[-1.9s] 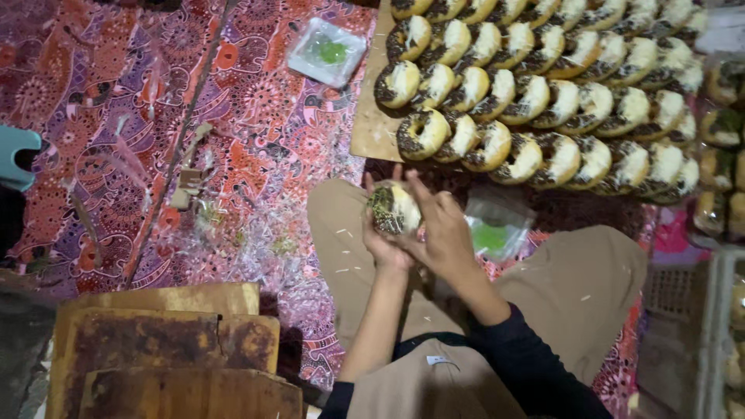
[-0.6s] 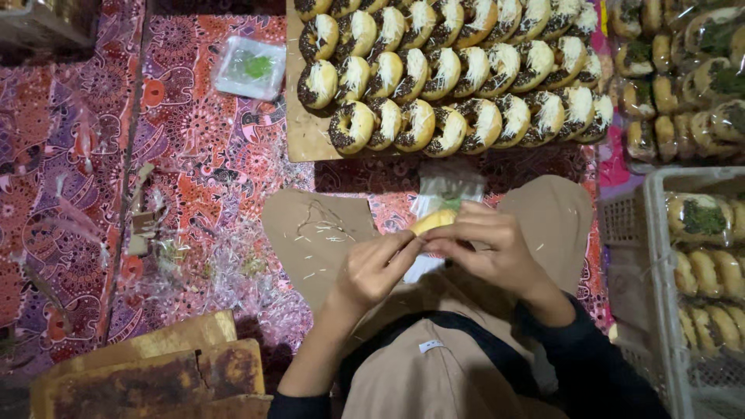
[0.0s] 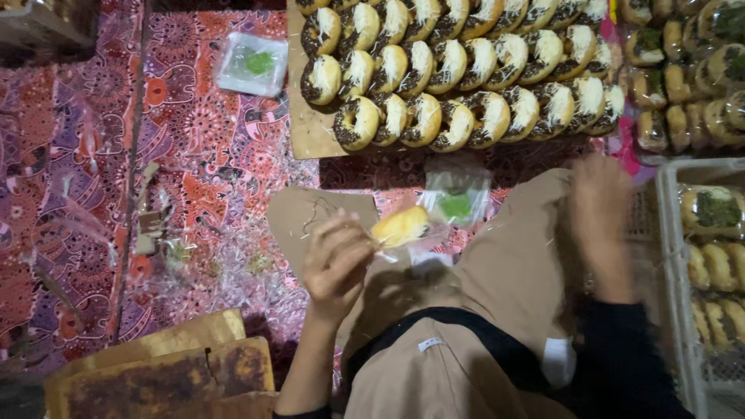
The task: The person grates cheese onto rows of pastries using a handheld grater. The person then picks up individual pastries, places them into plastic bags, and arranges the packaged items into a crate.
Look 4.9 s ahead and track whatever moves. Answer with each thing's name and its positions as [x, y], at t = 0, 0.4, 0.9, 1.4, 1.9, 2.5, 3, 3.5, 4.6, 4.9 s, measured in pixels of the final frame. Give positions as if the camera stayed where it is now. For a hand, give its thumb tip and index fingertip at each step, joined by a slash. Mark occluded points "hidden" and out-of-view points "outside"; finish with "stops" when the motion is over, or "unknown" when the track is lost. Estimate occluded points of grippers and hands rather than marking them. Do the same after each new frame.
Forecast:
chocolate and cheese donut: [400, 227] [382, 258] [369, 252] [337, 208] [393, 166] [391, 168] stops
chocolate and cheese donut: [356, 122] [356, 122] [356, 122] [356, 122] [356, 122] [356, 122] [357, 202] [377, 200] [364, 227] [351, 223]
clear plastic bag with green logo: [404, 229] [381, 255] [369, 252] [341, 208] [393, 166] [391, 168] stops
clear plastic bag with green logo: [454, 198] [454, 198] [454, 198] [454, 198] [447, 194] [307, 207] [317, 202] [370, 211] [365, 222] [351, 219]
left hand: [379, 251]/[371, 245] [344, 234]/[345, 234] [331, 226]/[333, 228] [321, 218]/[320, 222] [438, 184]/[412, 161] [278, 196]/[289, 195] [293, 206]/[305, 181] [350, 216]/[331, 198] [336, 192]/[337, 193] [332, 233]/[325, 238]
right hand: [570, 183]/[573, 180] [418, 228]/[405, 185] [390, 206]/[384, 206] [433, 196]/[439, 194] [459, 204]/[459, 200] [361, 178]/[385, 125] [354, 226]/[373, 185] [384, 225]/[379, 213] [391, 194]/[397, 199] [376, 235]/[377, 239]

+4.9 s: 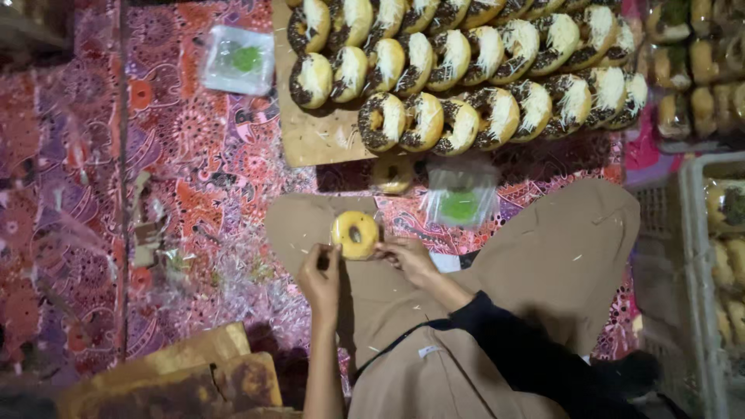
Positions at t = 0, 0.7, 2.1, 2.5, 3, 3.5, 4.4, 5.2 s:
chocolate and cheese donut: [355, 234] [401, 170] [385, 180] [385, 180] [385, 180] [385, 180] [385, 180] hidden
chocolate and cheese donut: [382, 121] [382, 121] [379, 226] [312, 244] [378, 341] [375, 291] [346, 278] [395, 180]
clear plastic bag with green logo: [355, 234] [402, 169] [384, 182] [384, 182] [384, 182] [384, 182] [384, 182] hidden
clear plastic bag with green logo: [459, 198] [465, 196] [344, 230] [304, 253] [370, 351] [367, 301] [345, 280] [394, 180]
left hand: [336, 246]/[329, 252] [401, 186]/[385, 175] [316, 231]/[333, 197] [312, 252]/[317, 221] [358, 322]/[356, 304] [365, 321]/[360, 311] [325, 290]/[326, 293] [375, 181]/[366, 183]
right hand: [382, 242]/[383, 245] [472, 208]/[476, 204] [388, 260]/[405, 203] [343, 263]/[339, 228] [375, 310]/[341, 291] [383, 327]/[380, 317] [376, 277]/[378, 281] [439, 181]/[437, 182]

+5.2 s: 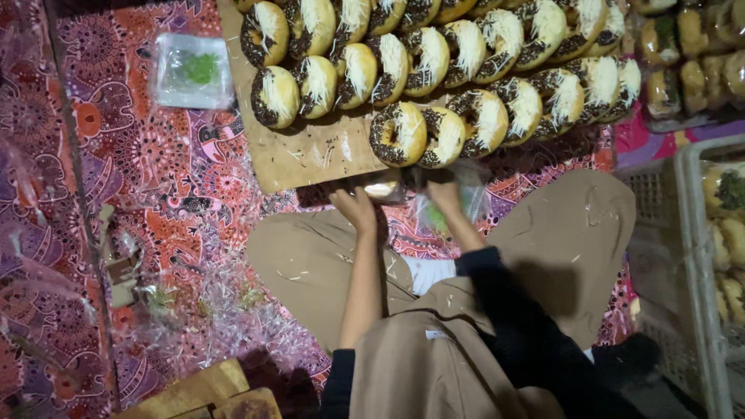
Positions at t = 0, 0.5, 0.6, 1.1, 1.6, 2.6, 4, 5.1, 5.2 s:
chocolate and cheese donut: [398, 134] [398, 134] [398, 134] [398, 134] [398, 134] [398, 134] [360, 256] [442, 370] [428, 388]
clear plastic bag with green logo: [448, 204] [450, 210] [450, 214] [451, 215] [475, 288] [477, 339] outside outside outside
left hand: [357, 186]/[347, 188] [375, 215]/[372, 210] [407, 240]/[413, 245] [437, 260]/[441, 268] [451, 230]/[458, 228] [468, 305]/[423, 268] [362, 267]/[368, 205] [433, 384]/[429, 376] [387, 364]/[387, 352]
right hand: [425, 180]/[423, 181] [455, 211]/[478, 198] [462, 198]/[471, 197] [450, 208]/[461, 203] [492, 265]/[533, 226] [456, 255]/[462, 216] [409, 296]/[402, 245] [547, 215]/[546, 194] [512, 233]/[509, 201]

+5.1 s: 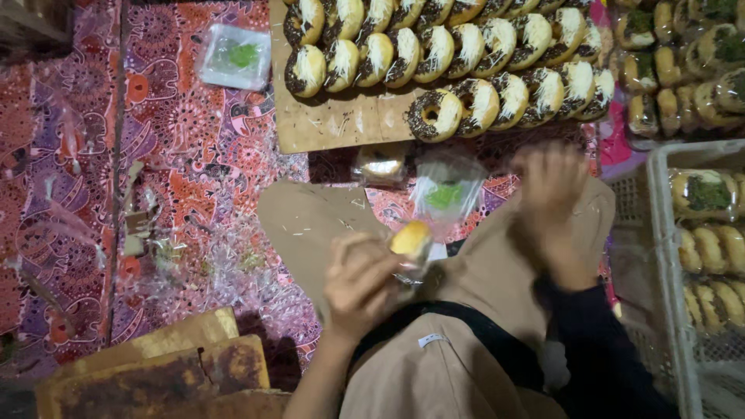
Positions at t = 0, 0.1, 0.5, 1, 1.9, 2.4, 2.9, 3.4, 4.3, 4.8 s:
chocolate and cheese donut: hidden hidden hidden hidden hidden hidden hidden hidden [531, 305] outside
chocolate and cheese donut: hidden hidden hidden hidden hidden hidden hidden hidden [520, 277] outside
chocolate and cheese donut: [383, 163] [383, 163] [383, 163] [383, 163] [383, 163] [383, 163] hidden hidden [513, 254] outside
chocolate and cheese donut: [409, 242] [396, 248] [351, 228] [356, 256] [327, 235] [314, 217] [377, 190] [391, 174] [498, 232] outside
clear plastic bag with green logo: hidden hidden hidden hidden hidden hidden hidden hidden [530, 307] outside
clear plastic bag with green logo: hidden hidden hidden hidden hidden hidden hidden hidden [520, 277] outside
clear plastic bag with green logo: [383, 164] [383, 164] [383, 164] [383, 164] [383, 164] [383, 164] hidden hidden [513, 254] outside
clear plastic bag with green logo: [409, 247] [400, 247] [351, 221] [354, 248] [325, 228] [318, 218] [376, 188] [390, 173] [508, 232] outside
left hand: [403, 271]/[400, 257] [367, 242]/[369, 238] [306, 192]/[313, 198] [314, 213]/[320, 220] [285, 197]/[290, 203] [286, 231]/[283, 232] [346, 188]/[342, 195] [379, 157]/[378, 169] [472, 320]/[463, 229] [557, 281]/[542, 219]
right hand: [521, 179]/[521, 160] [493, 200]/[492, 171] [406, 183]/[401, 177] [410, 230]/[402, 201] [354, 206]/[347, 187] [347, 215]/[353, 221] [372, 191]/[396, 167] [397, 153]/[390, 159] [561, 289]/[611, 231] [744, 381]/outside

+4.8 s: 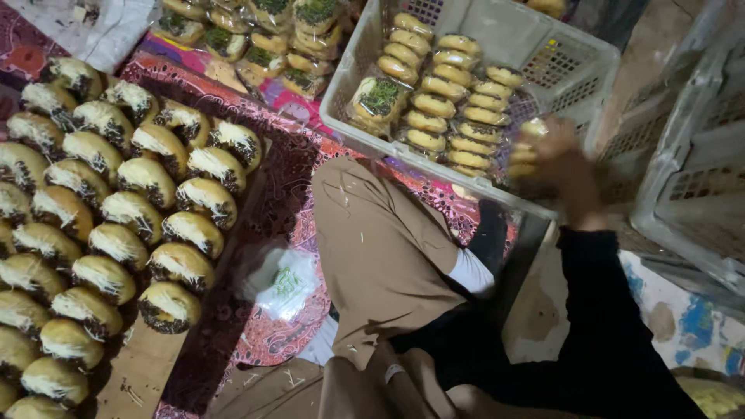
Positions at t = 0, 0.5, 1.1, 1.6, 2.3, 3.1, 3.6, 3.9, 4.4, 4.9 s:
chocolate and cheese donut: [523, 170] [494, 164] hidden hidden hidden hidden hidden hidden hidden hidden
chocolate and cheese donut: [524, 156] [496, 150] hidden hidden hidden hidden hidden hidden hidden hidden
chocolate and cheese donut: [533, 130] [500, 136] hidden hidden hidden hidden hidden hidden hidden hidden
chocolate and cheese donut: [170, 306] [170, 306] [170, 306] [170, 306] [150, 303] [179, 413] outside outside outside outside
clear plastic bag with green logo: [523, 170] [494, 164] hidden hidden hidden hidden hidden hidden hidden hidden
clear plastic bag with green logo: [524, 156] [496, 150] hidden hidden hidden hidden hidden hidden hidden hidden
clear plastic bag with green logo: [533, 130] [500, 136] hidden hidden hidden hidden hidden hidden hidden hidden
clear plastic bag with green logo: [281, 280] [281, 280] [265, 287] [246, 296] [187, 409] [175, 410] outside outside outside outside
left hand: [318, 314]/[272, 278] [265, 320]/[219, 309] outside [215, 359]/[191, 356] outside outside outside outside outside outside
right hand: [505, 163]/[506, 118] [483, 174]/[486, 131] [244, 296]/[237, 286] [261, 323]/[252, 324] [176, 324]/[109, 289] outside outside outside outside [232, 385]/[197, 376]

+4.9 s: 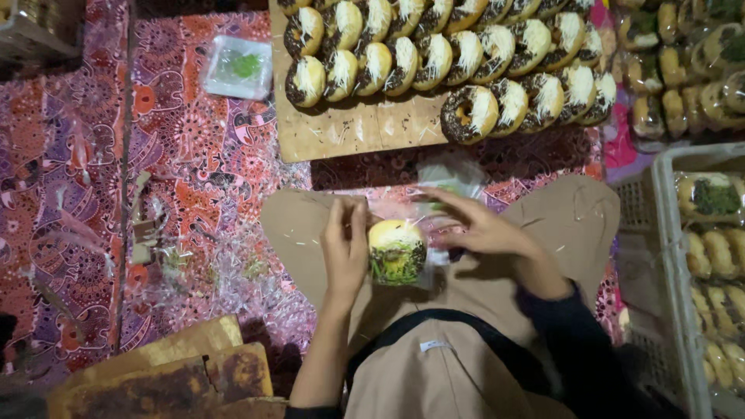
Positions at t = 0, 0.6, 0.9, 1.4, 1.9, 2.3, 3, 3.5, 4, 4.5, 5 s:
chocolate and cheese donut: [396, 250] [374, 218] [387, 182] [391, 177] [391, 177] [391, 177] [391, 177] [391, 177] [391, 177] [391, 177] hidden
chocolate and cheese donut: [469, 114] [469, 114] [469, 114] [469, 114] [465, 115] [425, 208] [415, 203] [399, 196] [457, 228] [428, 230] [366, 220]
clear plastic bag with green logo: [397, 243] [377, 220] [387, 182] [391, 177] [391, 177] [391, 177] [391, 177] [391, 177] [391, 177] [391, 177] hidden
clear plastic bag with green logo: [451, 182] [451, 182] [437, 166] [472, 113] [351, 171] [382, 181] [421, 271] hidden hidden [432, 245] [342, 201]
left hand: [360, 206]/[364, 206] [352, 217]/[346, 225] [374, 185]/[364, 180] [455, 211]/[450, 189] [317, 184]/[335, 172] [348, 191]/[362, 176] [367, 206]/[369, 165] [399, 209]/[400, 181] [448, 238]/[437, 218] [417, 263]/[420, 244] [330, 182]/[332, 190]
right hand: [451, 236]/[439, 204] [434, 205]/[442, 202] [451, 185]/[452, 170] [456, 216]/[465, 176] [470, 148]/[476, 88] [431, 235]/[450, 195] [422, 234]/[442, 187] [437, 200]/[439, 189] [477, 225]/[470, 208] [460, 232]/[461, 218] [383, 181]/[382, 188]

